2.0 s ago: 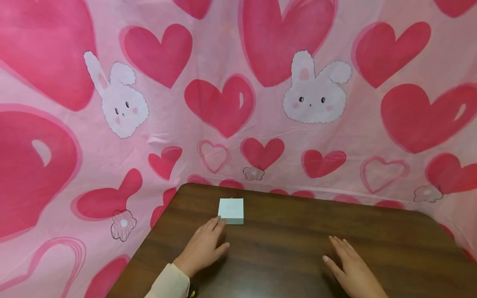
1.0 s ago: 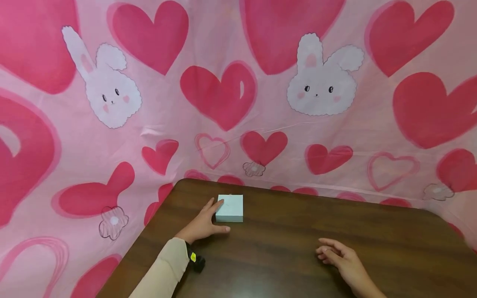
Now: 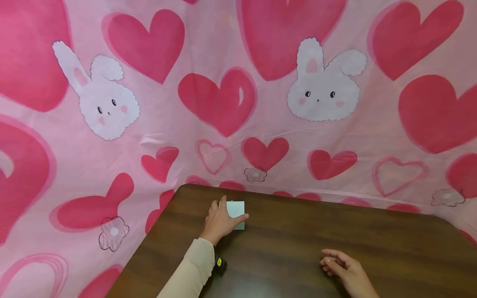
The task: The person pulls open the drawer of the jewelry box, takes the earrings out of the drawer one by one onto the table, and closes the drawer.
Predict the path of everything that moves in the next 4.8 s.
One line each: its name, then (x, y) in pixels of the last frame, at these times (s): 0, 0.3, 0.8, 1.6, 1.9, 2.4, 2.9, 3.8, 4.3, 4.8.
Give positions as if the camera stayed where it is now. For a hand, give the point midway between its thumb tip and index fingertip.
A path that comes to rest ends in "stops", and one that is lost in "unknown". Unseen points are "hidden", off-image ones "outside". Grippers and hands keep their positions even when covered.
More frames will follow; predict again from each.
pale blue jewelry box: (233, 214) (233, 214) (235, 213) (238, 213) (238, 213) (238, 214) (239, 215) (241, 219) (243, 221) (246, 223)
left hand: (235, 208) (236, 211) (234, 213) (231, 218) (231, 219) (231, 219) (232, 219) (233, 223) (235, 225) (237, 227)

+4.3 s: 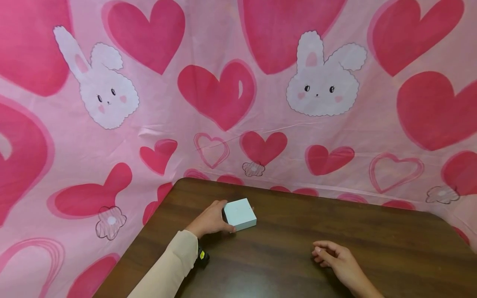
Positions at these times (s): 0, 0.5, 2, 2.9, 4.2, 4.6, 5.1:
pale blue jewelry box: (240, 214) (242, 217) (247, 228) (251, 235) (255, 245) (257, 247) (260, 250)
left hand: (232, 218) (234, 221) (239, 231) (242, 236) (246, 245) (248, 249) (251, 251)
right hand: (317, 249) (317, 248) (315, 249) (313, 251) (312, 253) stops

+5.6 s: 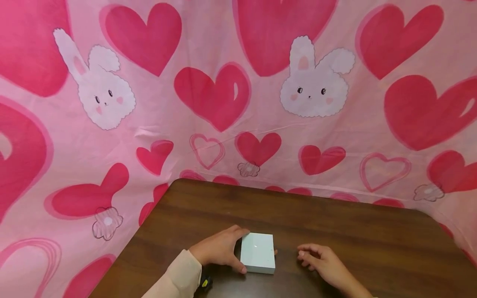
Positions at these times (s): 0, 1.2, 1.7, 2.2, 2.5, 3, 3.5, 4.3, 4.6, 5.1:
right hand: (300, 253) (284, 254) (282, 250) (279, 259) (281, 262) (281, 260) (280, 256) (281, 259) (282, 259) (286, 258)

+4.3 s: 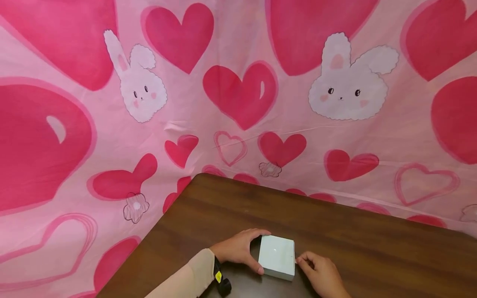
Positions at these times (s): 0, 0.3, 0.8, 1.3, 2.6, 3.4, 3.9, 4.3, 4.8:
tan jewelry box drawer with black lining: hidden (295, 258) (297, 259) (298, 260) (300, 261) (302, 262) stops
right hand: (298, 265) (299, 264) (303, 265) (305, 266) (310, 268) (315, 268) stops

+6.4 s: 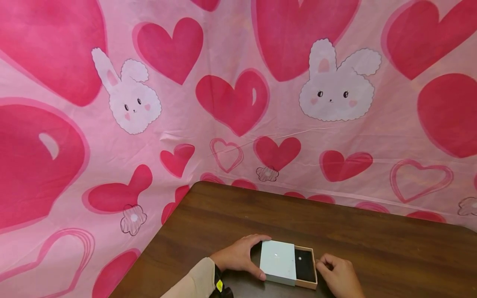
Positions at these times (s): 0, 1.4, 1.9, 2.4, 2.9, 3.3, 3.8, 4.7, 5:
right hand: (320, 269) (318, 270) (320, 271) (322, 270) (322, 272) (316, 262) (308, 265) (306, 268) (304, 267)

